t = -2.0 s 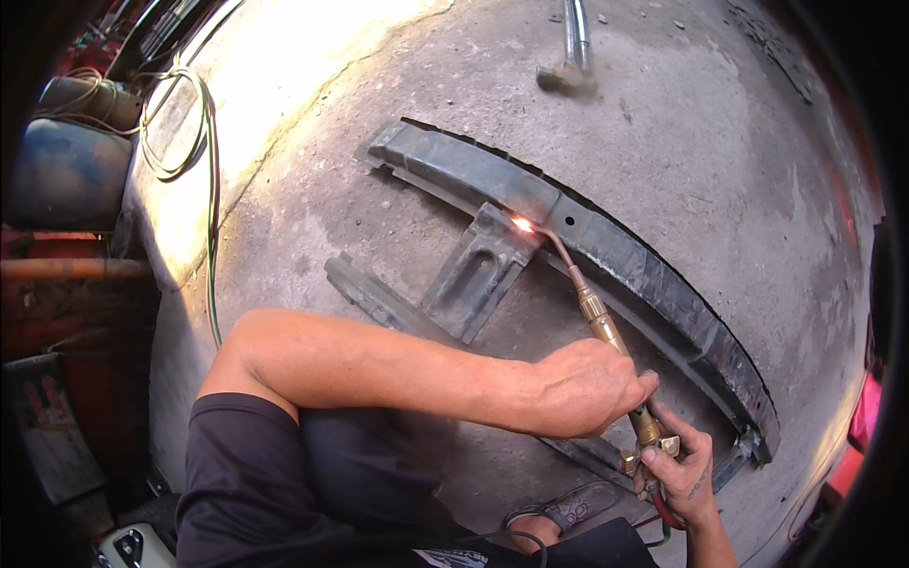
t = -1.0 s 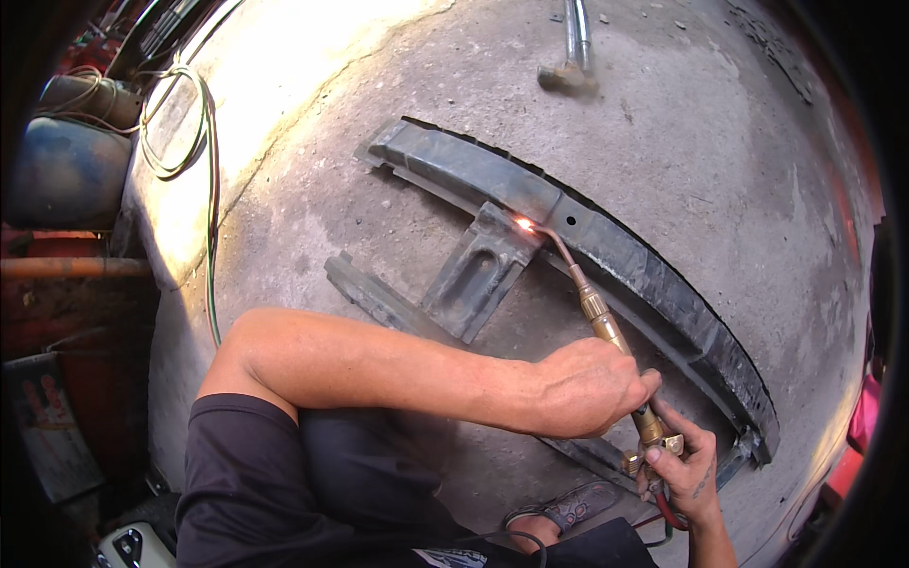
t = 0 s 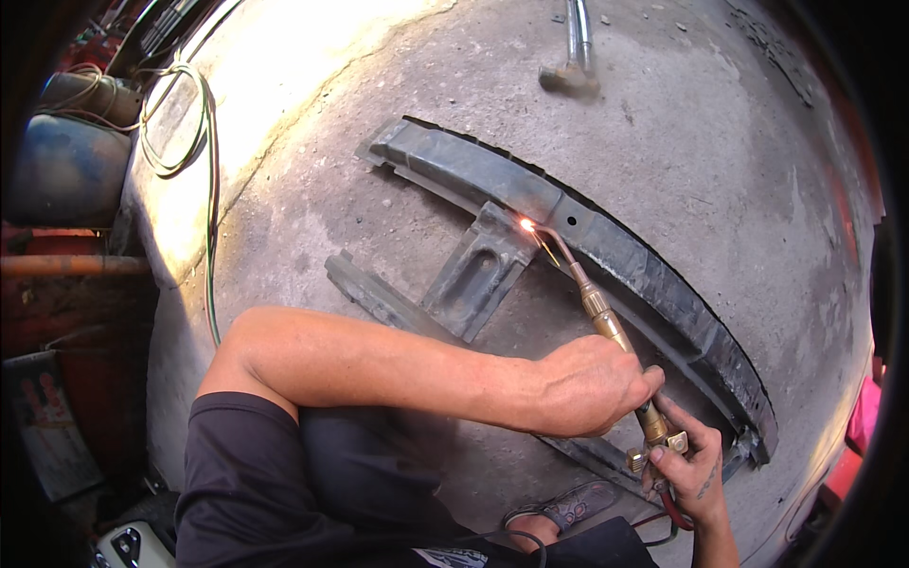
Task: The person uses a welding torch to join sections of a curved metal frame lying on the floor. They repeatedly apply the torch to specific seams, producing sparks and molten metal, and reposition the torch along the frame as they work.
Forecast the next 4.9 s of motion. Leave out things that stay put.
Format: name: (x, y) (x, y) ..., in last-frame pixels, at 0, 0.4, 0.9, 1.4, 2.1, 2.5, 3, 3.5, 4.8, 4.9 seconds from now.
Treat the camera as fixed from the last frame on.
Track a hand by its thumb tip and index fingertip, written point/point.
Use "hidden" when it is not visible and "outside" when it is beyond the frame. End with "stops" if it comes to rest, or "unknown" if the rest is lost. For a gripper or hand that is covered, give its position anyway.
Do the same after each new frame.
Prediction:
left hand: (607, 405)/(626, 384) (615, 403)/(629, 386) (608, 405)/(626, 387) (611, 404)/(627, 386) (609, 403)/(626, 386) (608, 403)/(626, 384) (614, 405)/(629, 387) (618, 419)/(639, 392) (623, 413)/(630, 395) (623, 413)/(630, 395)

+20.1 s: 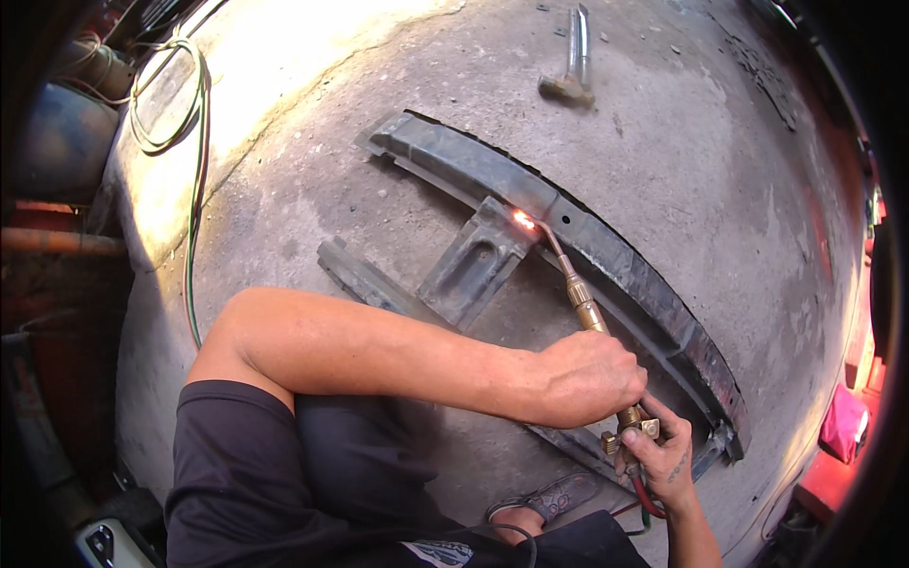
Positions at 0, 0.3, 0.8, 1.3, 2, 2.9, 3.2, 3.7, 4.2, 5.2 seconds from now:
brass gas welding torch: (594, 321) (593, 323) (599, 337) (600, 339) (593, 326) (617, 322) (601, 315) stops
left hand: (603, 397)/(611, 381) (596, 395)/(607, 380) (591, 390)/(598, 373) (589, 378)/(591, 361) (593, 350)/(588, 330) (629, 373)/(631, 348) (626, 375)/(628, 352) (617, 377)/(623, 356) stops
right hand: (625, 434)/(630, 391) (620, 434)/(623, 392) (616, 428)/(615, 383) (612, 424)/(606, 374) (597, 393)/(586, 342) (645, 421)/(640, 371) (641, 422)/(638, 374) (632, 428)/(631, 382) (631, 428)/(632, 381) (638, 425)/(634, 377)

